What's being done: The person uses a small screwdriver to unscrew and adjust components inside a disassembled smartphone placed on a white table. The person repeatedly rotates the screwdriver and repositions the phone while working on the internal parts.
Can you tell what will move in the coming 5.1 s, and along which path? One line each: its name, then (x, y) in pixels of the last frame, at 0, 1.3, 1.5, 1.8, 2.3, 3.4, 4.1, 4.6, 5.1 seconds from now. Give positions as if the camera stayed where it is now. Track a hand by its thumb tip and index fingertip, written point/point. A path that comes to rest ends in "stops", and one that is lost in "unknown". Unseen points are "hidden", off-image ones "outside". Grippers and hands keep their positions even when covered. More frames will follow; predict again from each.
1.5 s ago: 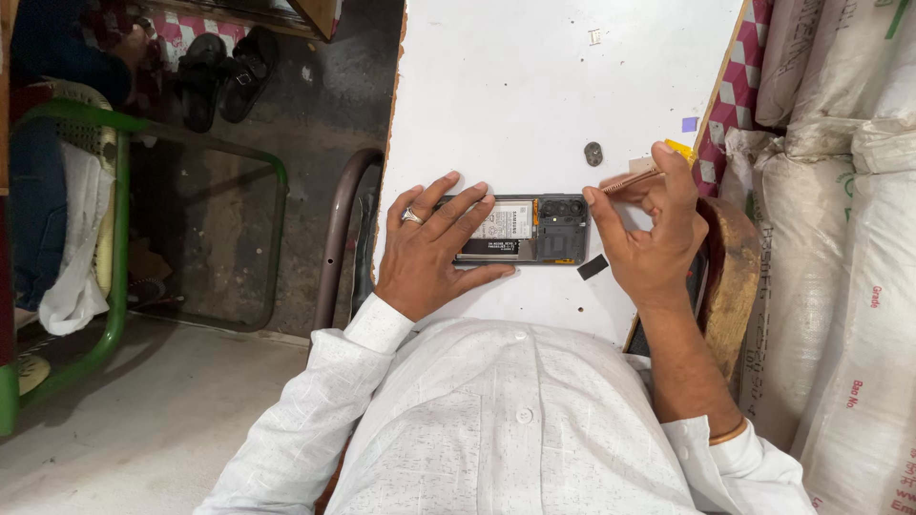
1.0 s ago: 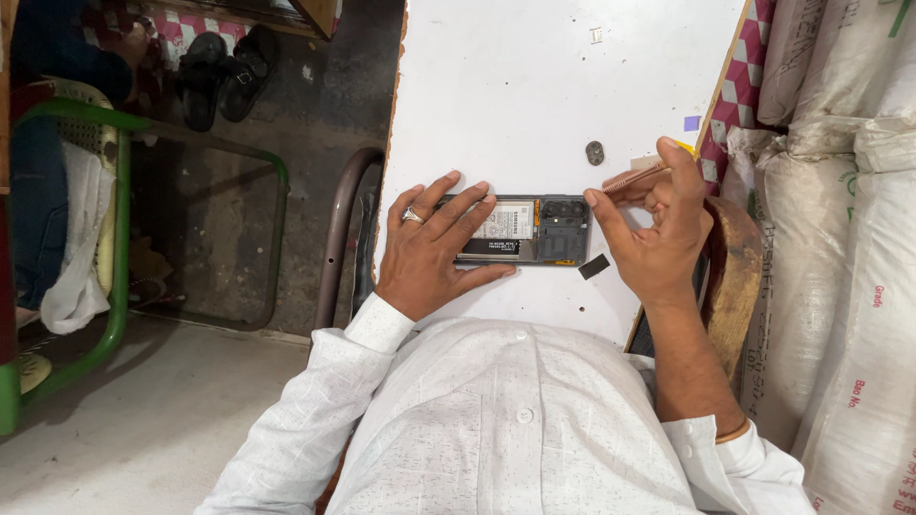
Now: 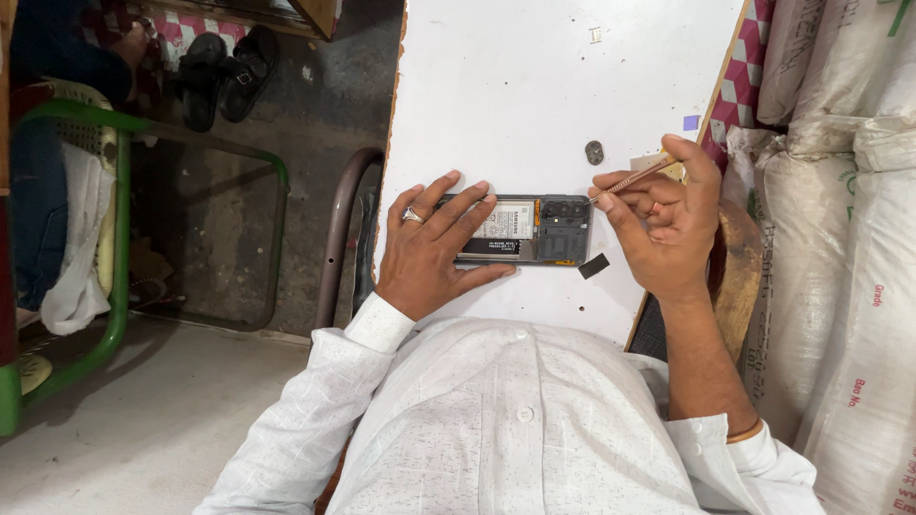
small copper-colored screwdriver: (635, 176) (639, 174) (639, 172) (635, 157) (634, 154) (641, 160) (632, 166) (631, 169) (620, 180)
right hand: (608, 198)/(663, 147) (608, 188)/(669, 145) (605, 188)/(666, 144) (600, 183)/(657, 113) (600, 181)/(656, 109) (610, 174)/(673, 122) (603, 179)/(658, 127) (602, 182)/(657, 131) (588, 186)/(643, 148)

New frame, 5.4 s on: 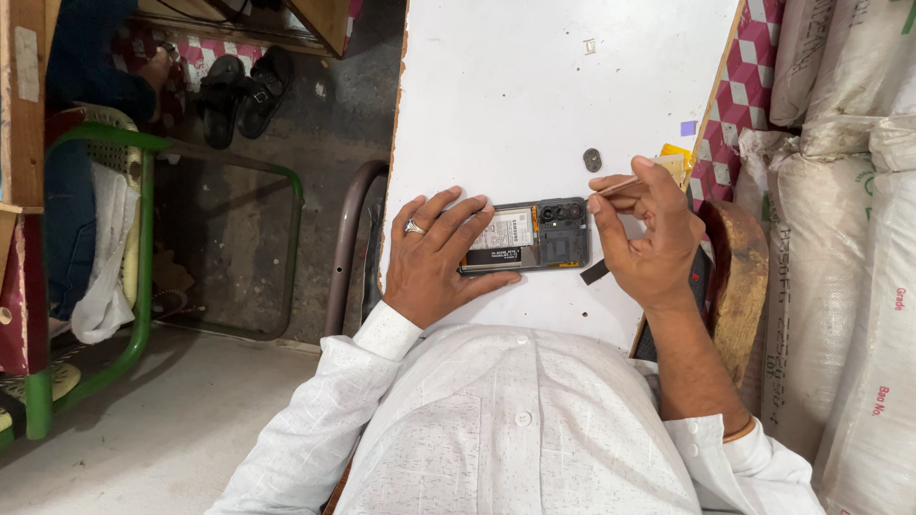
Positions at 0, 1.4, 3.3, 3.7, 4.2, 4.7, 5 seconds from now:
right hand: (593, 197)/(639, 155) (596, 194)/(651, 140) (601, 195)/(654, 136) (593, 194)/(649, 146) (588, 196)/(642, 151) (590, 197)/(645, 149) (596, 195)/(649, 145)

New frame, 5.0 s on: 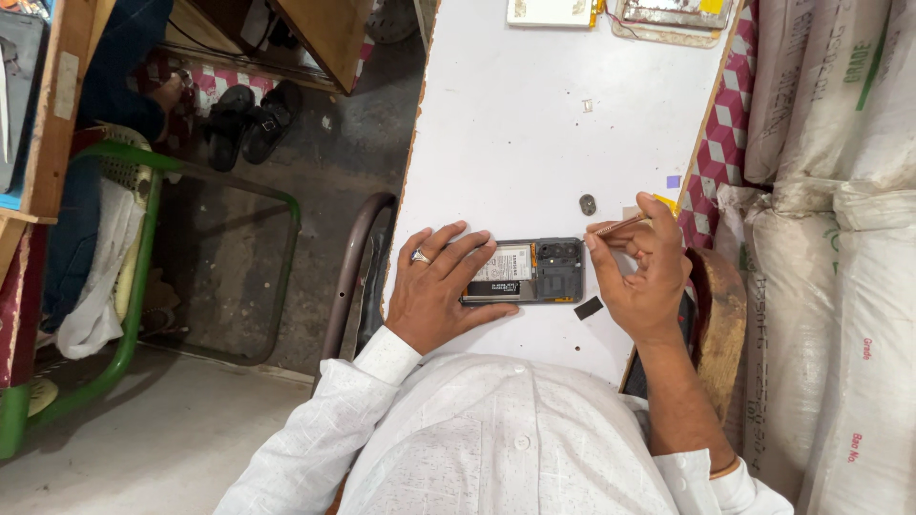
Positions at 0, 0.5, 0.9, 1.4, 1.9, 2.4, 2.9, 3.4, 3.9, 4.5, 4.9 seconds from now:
right hand: (591, 237)/(640, 194) (591, 238)/(643, 193) (605, 236)/(663, 188) (598, 239)/(650, 190) (588, 238)/(640, 200) (589, 240)/(637, 196) (589, 243)/(638, 202) (591, 243)/(643, 201) (594, 243)/(645, 200) (591, 240)/(645, 197) (605, 241)/(660, 189)

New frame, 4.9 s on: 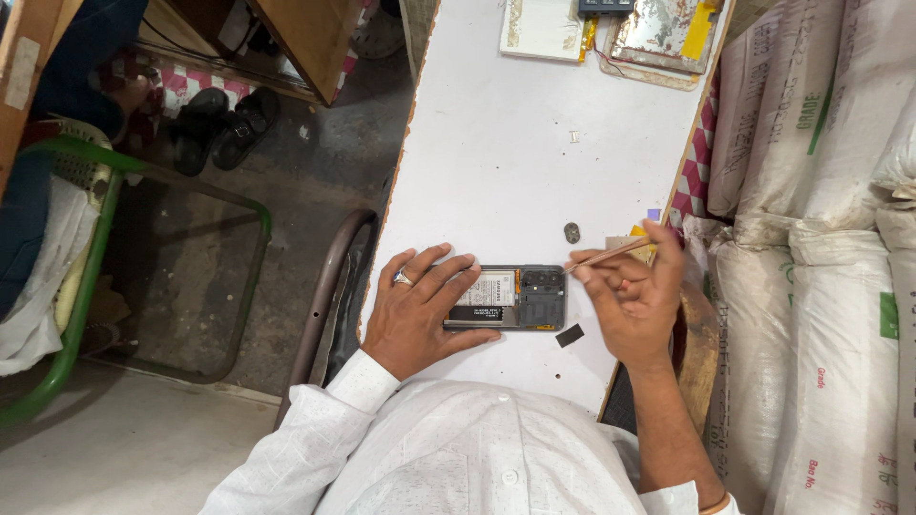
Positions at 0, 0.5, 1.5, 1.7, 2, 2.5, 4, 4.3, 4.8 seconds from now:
small copper-colored screwdriver: (608, 253) (606, 252) (611, 243) (617, 251) (615, 266) (591, 298) (584, 289) (577, 280) (592, 280)
right hand: (587, 269)/(641, 221) (582, 267)/(635, 220) (584, 258)/(643, 210) (588, 261)/(650, 228) (587, 266)/(638, 260) (583, 294)/(598, 305) (578, 288)/(585, 278) (577, 290)/(575, 276) (595, 290)/(592, 280)

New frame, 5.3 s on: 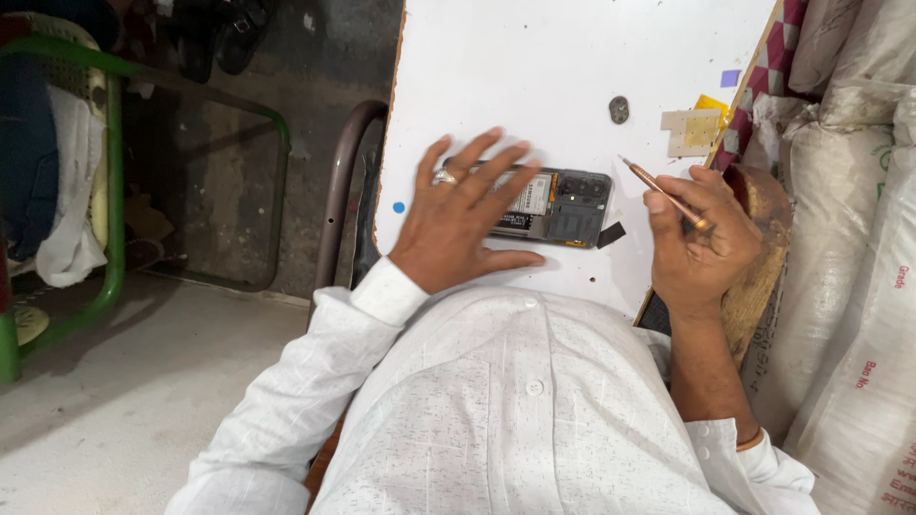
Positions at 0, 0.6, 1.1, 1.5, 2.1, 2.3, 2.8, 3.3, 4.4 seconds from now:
small copper-colored screwdriver: (666, 195) (680, 167) (673, 156) (674, 155) (668, 149) (664, 152) (675, 164) (667, 155) (645, 234)
left hand: (540, 272)/(536, 166) (561, 268)/(566, 173) stops
right hand: (656, 190)/(663, 184) (680, 153)/(671, 161) (670, 145)/(671, 156) (670, 143)/(673, 154) (660, 139)/(661, 149) (664, 140)/(659, 152) (667, 157)/(669, 161) (662, 148)/(663, 153) (631, 224)/(646, 222)

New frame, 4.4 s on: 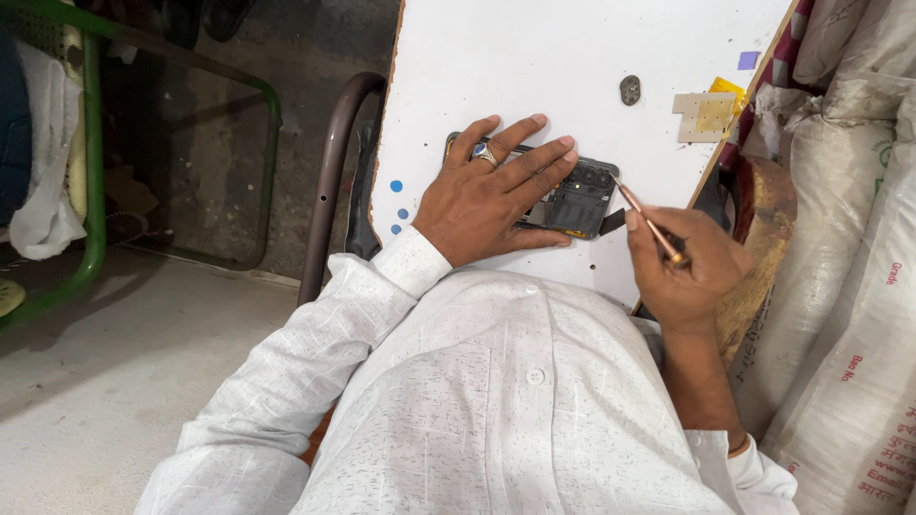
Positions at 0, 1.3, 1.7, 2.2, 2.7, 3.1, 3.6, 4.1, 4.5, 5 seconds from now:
small copper-colored screwdriver: (648, 222) (634, 219) (654, 221) (646, 230) (627, 226) (637, 223) (659, 232) stops
right hand: (635, 211)/(650, 209) (623, 215)/(631, 215) (637, 215)/(650, 205) (628, 217)/(647, 211) (615, 213)/(627, 211) (618, 207)/(630, 209) (638, 212)/(647, 211) stops

